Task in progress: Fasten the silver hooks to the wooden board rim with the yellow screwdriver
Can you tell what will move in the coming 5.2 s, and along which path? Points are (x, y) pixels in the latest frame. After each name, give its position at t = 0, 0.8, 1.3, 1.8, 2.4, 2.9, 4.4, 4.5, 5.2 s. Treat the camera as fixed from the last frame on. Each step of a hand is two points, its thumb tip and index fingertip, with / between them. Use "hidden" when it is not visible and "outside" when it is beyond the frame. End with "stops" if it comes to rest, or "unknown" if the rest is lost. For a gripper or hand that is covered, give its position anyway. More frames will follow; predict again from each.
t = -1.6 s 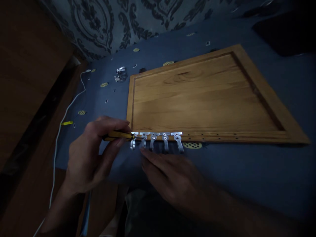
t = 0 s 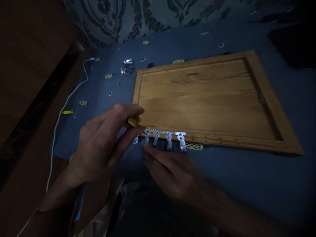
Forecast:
yellow and black screwdriver: (134, 123) (129, 120) (135, 113) (137, 113) (122, 113) (125, 116) (130, 122) stops
left hand: (141, 126)/(149, 116) (140, 128)/(136, 110) (143, 122)/(143, 106) (141, 119)/(149, 99) (131, 121)/(133, 95) (132, 123)/(137, 101) (134, 127)/(141, 111) (134, 127)/(141, 112) (134, 128)/(140, 114)

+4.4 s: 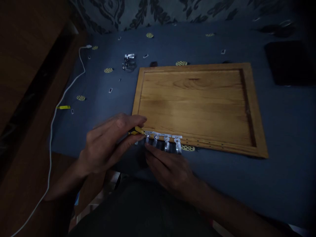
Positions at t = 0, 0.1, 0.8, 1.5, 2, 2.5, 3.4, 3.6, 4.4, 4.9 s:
yellow and black screwdriver: (138, 131) (138, 131) (140, 132) (140, 133) (141, 133) (141, 134) (147, 138) (143, 136) (142, 134) (133, 130)
left hand: (141, 135)/(149, 122) (141, 136)/(149, 123) (142, 137)/(148, 125) (144, 136)/(148, 126) (144, 137)/(148, 126) (144, 136)/(149, 127) (155, 140)/(153, 133) (155, 140)/(147, 136) (155, 138)/(142, 136) (144, 134)/(134, 128)
right hand: (150, 159)/(145, 154) (151, 159)/(146, 155) (151, 158)/(146, 155) (150, 159)/(147, 159) (150, 158)/(147, 159) (150, 158)/(148, 161) (151, 159)/(145, 156) stops

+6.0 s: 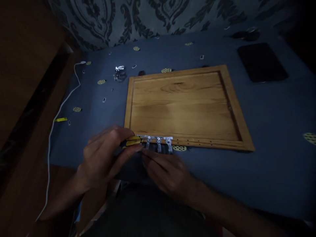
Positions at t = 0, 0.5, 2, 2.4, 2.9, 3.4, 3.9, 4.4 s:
yellow and black screwdriver: (133, 141) (131, 139) (138, 141) (140, 136) (141, 130) (145, 131) (143, 128) (146, 132)
left hand: (139, 141)/(136, 139) (136, 142)/(134, 138) (141, 141)/(140, 139) (146, 138)/(144, 134) (146, 134)/(145, 128) (150, 138)/(155, 129) (149, 133)/(156, 127) (163, 125)/(161, 129)

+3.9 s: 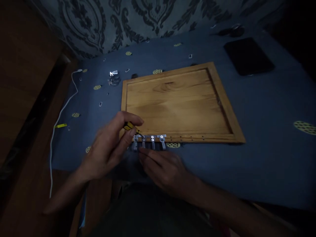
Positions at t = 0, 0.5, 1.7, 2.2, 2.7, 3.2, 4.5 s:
yellow and black screwdriver: (131, 127) (131, 130) hidden (135, 144) hidden hidden hidden
left hand: (136, 131)/(143, 125) (144, 122)/(146, 127) (129, 114)/(138, 128) (118, 117)/(130, 136) (121, 116)/(133, 133) (121, 116)/(134, 128) (130, 120)/(139, 130)

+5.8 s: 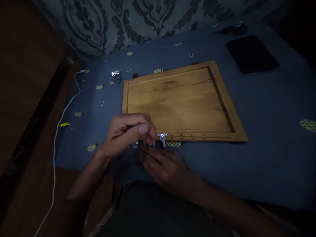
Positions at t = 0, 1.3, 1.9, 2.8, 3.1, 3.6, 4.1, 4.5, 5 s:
left hand: (151, 125)/(152, 143) (142, 108)/(135, 136) (142, 108)/(136, 137) (141, 97)/(118, 136) (139, 99)/(121, 136) (134, 104)/(125, 137) (140, 108)/(129, 137) (151, 118)/(144, 141) (155, 110)/(140, 137)

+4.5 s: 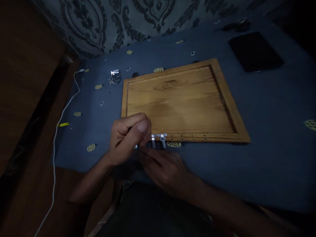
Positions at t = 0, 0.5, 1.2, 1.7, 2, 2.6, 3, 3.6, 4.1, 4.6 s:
left hand: (149, 119)/(143, 142) (153, 111)/(139, 139) (146, 105)/(137, 135) (156, 107)/(144, 136) (159, 107)/(143, 135) (127, 104)/(110, 139) (123, 112)/(118, 142) (127, 115)/(121, 143) (131, 120)/(127, 146) (132, 118)/(135, 134)

